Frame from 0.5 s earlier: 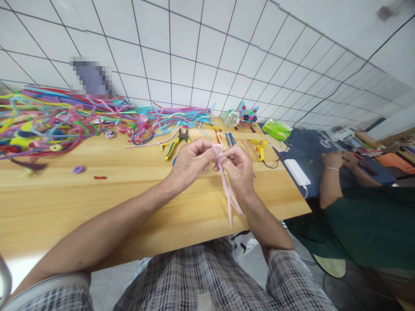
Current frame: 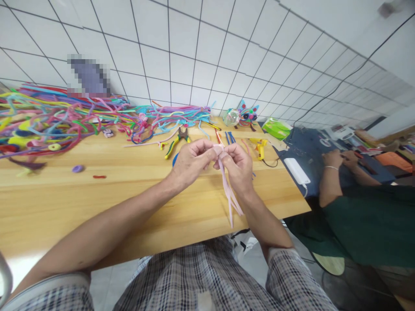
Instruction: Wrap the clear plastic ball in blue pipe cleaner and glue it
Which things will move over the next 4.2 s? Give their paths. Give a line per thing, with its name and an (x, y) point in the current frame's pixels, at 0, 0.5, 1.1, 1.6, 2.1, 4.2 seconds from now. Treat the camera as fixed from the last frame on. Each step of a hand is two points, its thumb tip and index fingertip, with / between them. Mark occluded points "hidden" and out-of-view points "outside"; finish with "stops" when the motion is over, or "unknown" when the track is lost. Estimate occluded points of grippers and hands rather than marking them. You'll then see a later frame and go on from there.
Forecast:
bunch of pale pink pipe cleaners: (226, 184) (227, 186) (228, 186) (227, 186) (227, 186) (230, 166)
left hand: (230, 150)/(217, 157) (228, 151)/(215, 160) (229, 151)/(217, 159) (228, 149)/(216, 158) (227, 152)/(217, 158) (238, 164)/(233, 177)

